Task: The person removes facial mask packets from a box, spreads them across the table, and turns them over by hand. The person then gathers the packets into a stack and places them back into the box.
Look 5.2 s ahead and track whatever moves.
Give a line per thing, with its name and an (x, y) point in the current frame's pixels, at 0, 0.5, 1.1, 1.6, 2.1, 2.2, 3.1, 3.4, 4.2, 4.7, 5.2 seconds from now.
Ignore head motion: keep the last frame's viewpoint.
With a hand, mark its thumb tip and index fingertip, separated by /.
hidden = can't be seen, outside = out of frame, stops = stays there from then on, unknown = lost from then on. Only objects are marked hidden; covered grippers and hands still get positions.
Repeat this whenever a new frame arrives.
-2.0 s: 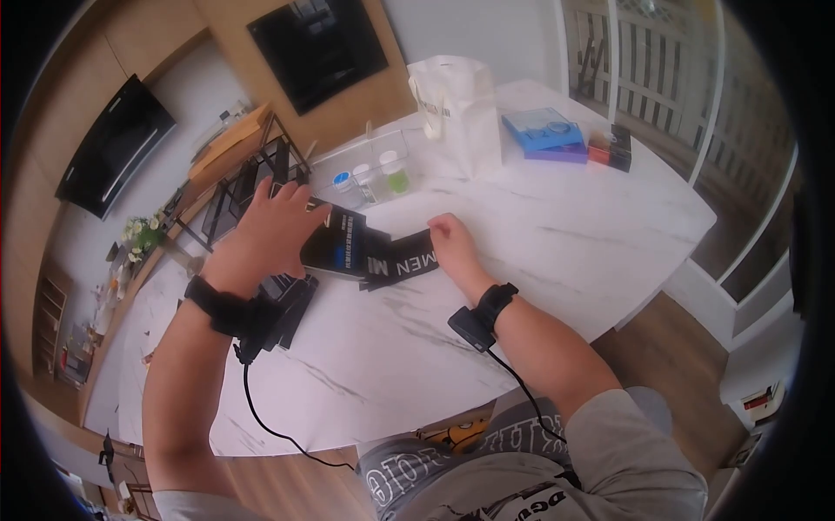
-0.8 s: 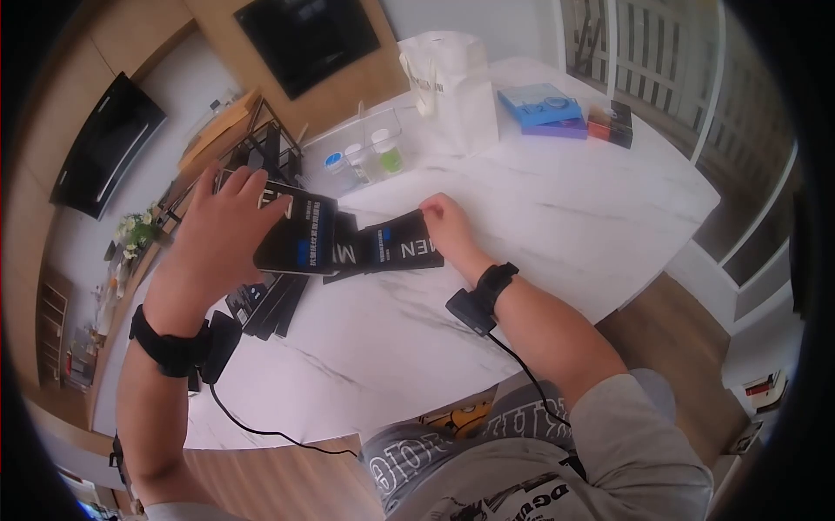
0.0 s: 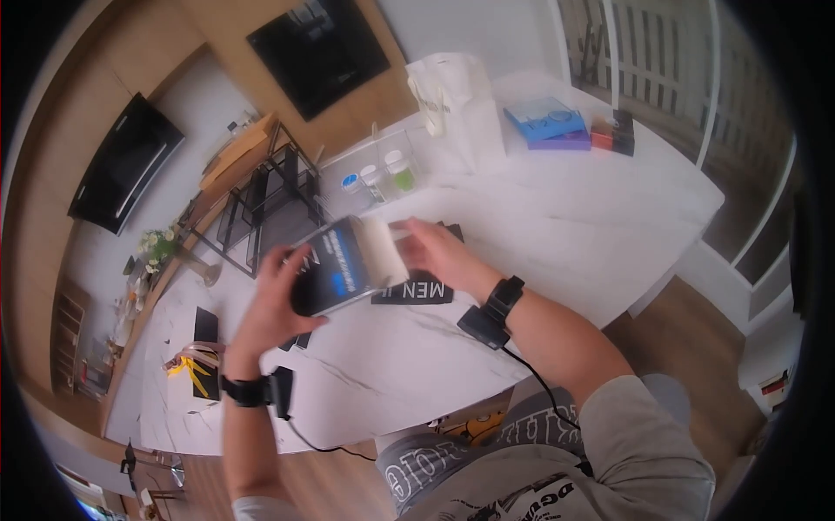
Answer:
black MEN facial mask box: (333, 267) (361, 282) (358, 287) (213, 327) (237, 376) stops
black MEN facial mask box: (272, 301) (272, 301) (272, 301) (272, 301) (272, 301) (276, 294) (351, 290) (355, 292) (317, 267) (306, 277) (298, 268)
pile of black facial mask packets: (420, 280) (420, 280) (420, 280) (420, 280) (420, 280) (420, 280) (420, 280) (420, 280) (420, 280) (403, 276) (397, 272)
left hand: (321, 324)/(309, 249) (367, 330)/(336, 279) (369, 329)/(335, 281) (237, 351)/(200, 335) (273, 328)/(240, 300) (286, 322)/(259, 286) (362, 335)/(337, 279) (359, 335)/(339, 281) (310, 311)/(315, 250) (292, 323)/(297, 258) (327, 320)/(267, 266)
right hand: (411, 223)/(390, 230) (388, 255)/(379, 241) (386, 273)/(378, 238) (397, 249)/(391, 246) (393, 257)/(393, 260) (394, 259)/(394, 262) (385, 285)/(376, 245) (400, 273)/(392, 238) (433, 227)/(423, 225) (402, 263)/(403, 244) (407, 316)/(384, 294)

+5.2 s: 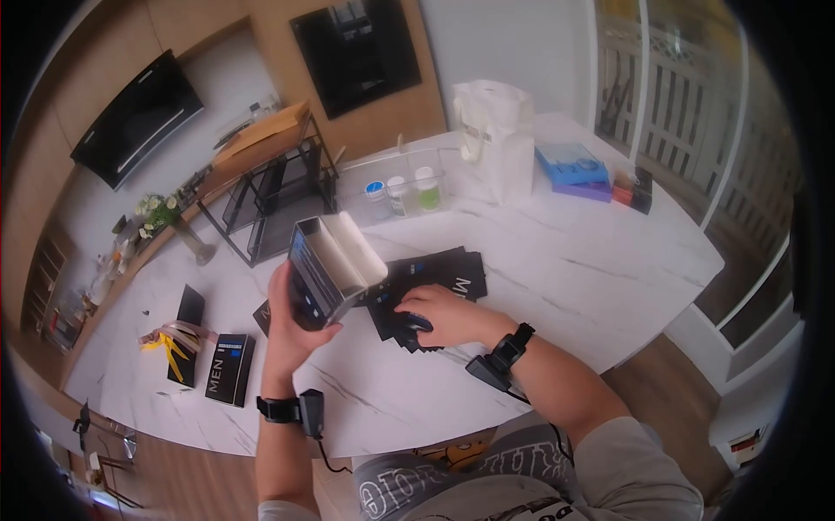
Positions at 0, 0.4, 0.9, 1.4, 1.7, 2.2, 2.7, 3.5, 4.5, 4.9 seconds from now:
black MEN facial mask box: (326, 271) (341, 301) (375, 309) (376, 305) (376, 305) (373, 307) (368, 303) (228, 360) (220, 363) (220, 363)
pile of black facial mask packets: (420, 292) (428, 288) (428, 286) (428, 286) (428, 286) (428, 286) (428, 286) (428, 286) (395, 305) (397, 310)
left hand: (339, 329)/(285, 261) (356, 348)/(289, 284) (372, 355)/(342, 290) (368, 351)/(345, 294) (368, 351)/(346, 294) (369, 354)/(347, 298) (366, 353)/(335, 292) (228, 357)/(209, 334) (399, 351)/(388, 316) (402, 356)/(397, 317)
right hand: (420, 337)/(399, 312) (407, 325)/(392, 301) (414, 280)/(396, 268) (411, 289)/(396, 262) (409, 290)/(396, 263) (409, 293)/(395, 265) (418, 280)/(409, 255) (418, 297)/(415, 281) (424, 326)/(415, 306) (429, 327)/(418, 300)

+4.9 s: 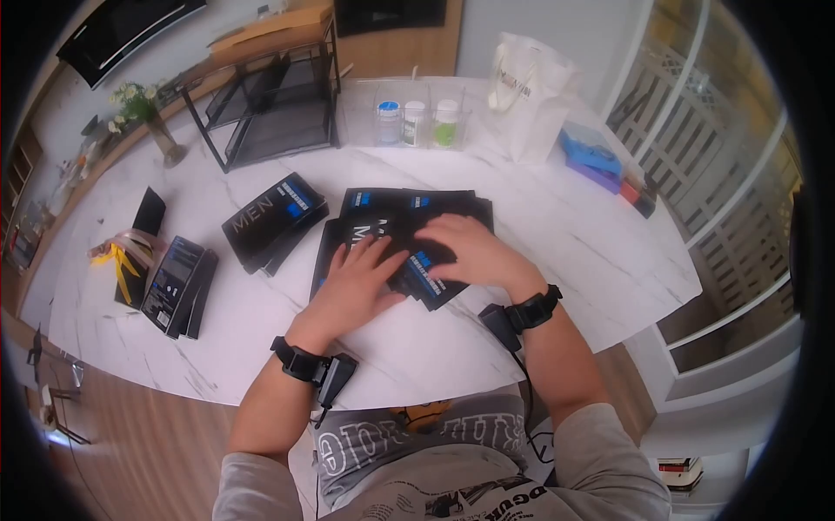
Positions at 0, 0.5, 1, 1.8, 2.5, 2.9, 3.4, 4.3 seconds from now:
black MEN facial mask box: (273, 219) (273, 219) (273, 219) (281, 214) (377, 235) (372, 239) (309, 234) (288, 199)
pile of black facial mask packets: (403, 245) (404, 251) (413, 249) (437, 260) stops
left hand: (400, 300)/(401, 253) (403, 299)/(400, 252) (408, 315)/(414, 286) (286, 251)/(267, 203) (357, 291)/(380, 208) (335, 293)/(368, 209) (270, 284)/(310, 204) (264, 257)/(282, 172)
right hand: (434, 271)/(427, 238) (434, 261)/(446, 239) (466, 205)/(476, 176) (431, 247)/(427, 233) (436, 235)/(424, 194) (440, 245)/(427, 195) (438, 240)/(425, 232) (427, 249)/(420, 239)

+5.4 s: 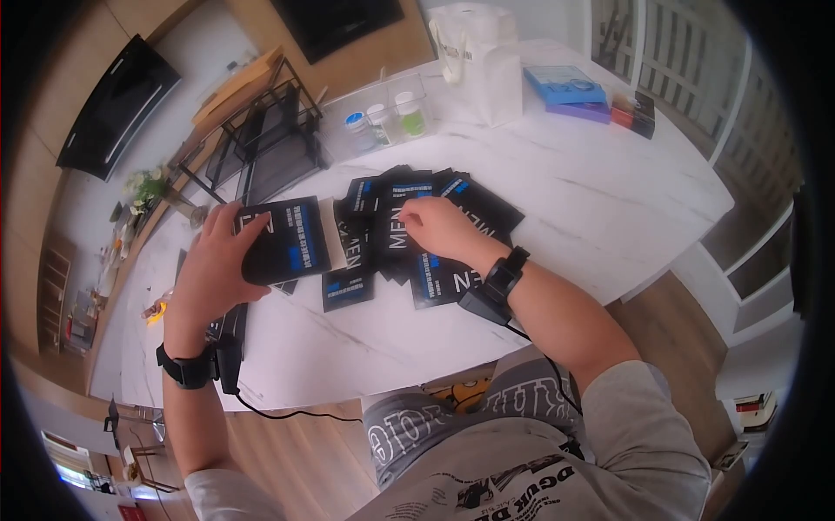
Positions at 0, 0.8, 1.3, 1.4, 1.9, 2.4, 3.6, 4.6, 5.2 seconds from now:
black MEN facial mask box: (282, 241) (331, 247) (333, 248) (333, 248) (333, 257) (253, 271) (192, 315) stops
black MEN facial mask box: (290, 220) (290, 220) (290, 220) (290, 220) (290, 220) hidden (259, 224) (334, 252) (299, 283)
left hand: (256, 291)/(265, 213) (320, 299)/(310, 226) (324, 299)/(313, 228) (323, 301)/(311, 230) (323, 307)/(312, 235) (270, 315)/(238, 259) (273, 253)/(239, 219) (314, 311)/(304, 237) (265, 326)/(286, 268)
right hand: (407, 219)/(408, 220) (381, 233)/(370, 212) (384, 233)/(373, 204) (383, 234)/(373, 207) (382, 242)/(370, 210) (377, 246)/(366, 206) (383, 240)/(380, 237) (383, 240)/(364, 211) (387, 212)/(383, 210)

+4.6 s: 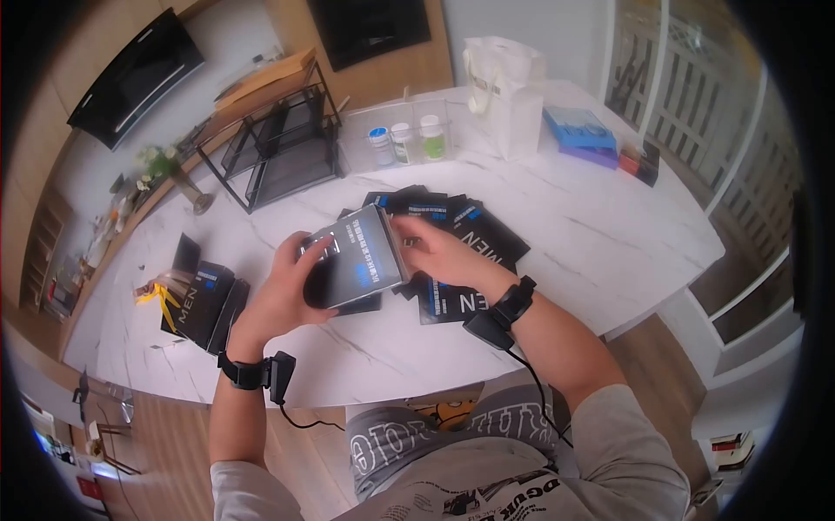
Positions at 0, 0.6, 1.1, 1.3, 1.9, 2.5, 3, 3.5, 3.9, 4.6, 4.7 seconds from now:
black MEN facial mask box: (354, 259) (318, 284) (297, 288) (279, 268) (283, 267) (309, 303) (347, 282) (370, 273) (374, 272) (285, 235) (283, 236)
left hand: (326, 313)/(328, 240) (277, 322)/(309, 267) (276, 337)/(287, 274) (267, 318)/(260, 251) (269, 315)/(265, 248) (285, 355)/(285, 275) (330, 340)/(324, 262) (347, 323)/(347, 254) (349, 324)/(349, 254) (291, 263)/(269, 231) (289, 264)/(267, 234)
right hand: (404, 254)/(388, 224) (409, 228)/(405, 226) (408, 234)/(404, 230) (406, 237)/(403, 233) (408, 240)/(404, 236) (409, 245)/(403, 239) (398, 255)/(386, 257) (395, 253)/(393, 217) (394, 252)/(393, 211) (409, 231)/(410, 225) (409, 230)/(410, 225)

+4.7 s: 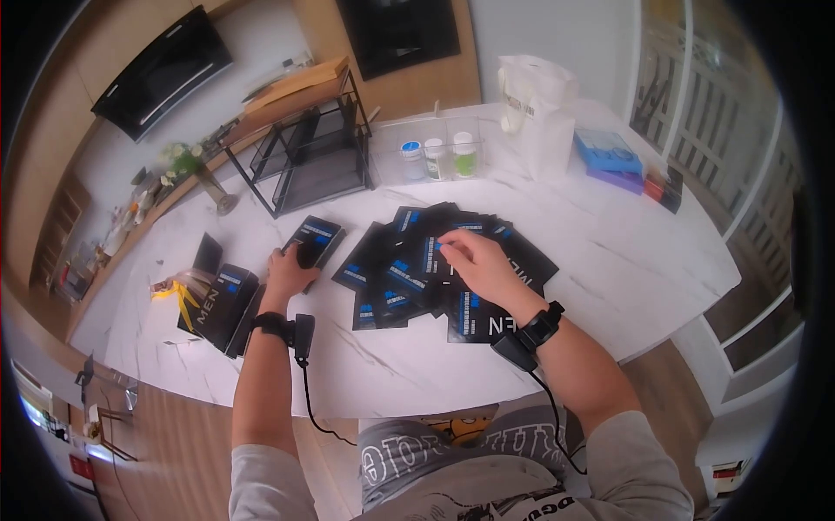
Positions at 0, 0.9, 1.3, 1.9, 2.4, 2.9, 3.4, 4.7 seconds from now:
black MEN facial mask box: (311, 245) (298, 251) (298, 251) (298, 251) (298, 251) (298, 251) (298, 251) (404, 273)
pile of black facial mask packets: (438, 271) (420, 271) (417, 270) (414, 267) (406, 275) (415, 269) (425, 260) (479, 235)
left hand: (315, 274)/(294, 242) (393, 310)/(388, 285) (401, 313)/(396, 277) (399, 310)/(395, 277) (399, 316)/(381, 269) (406, 298)/(382, 259) (425, 273)/(393, 238) (392, 309)/(400, 237)
right hand: (444, 250)/(444, 245) (437, 291)/(428, 274) (444, 263)/(444, 242) (443, 272)/(442, 247) (450, 337)/(430, 284) (467, 314)/(456, 269) (461, 269)/(457, 242) (450, 267)/(450, 227)

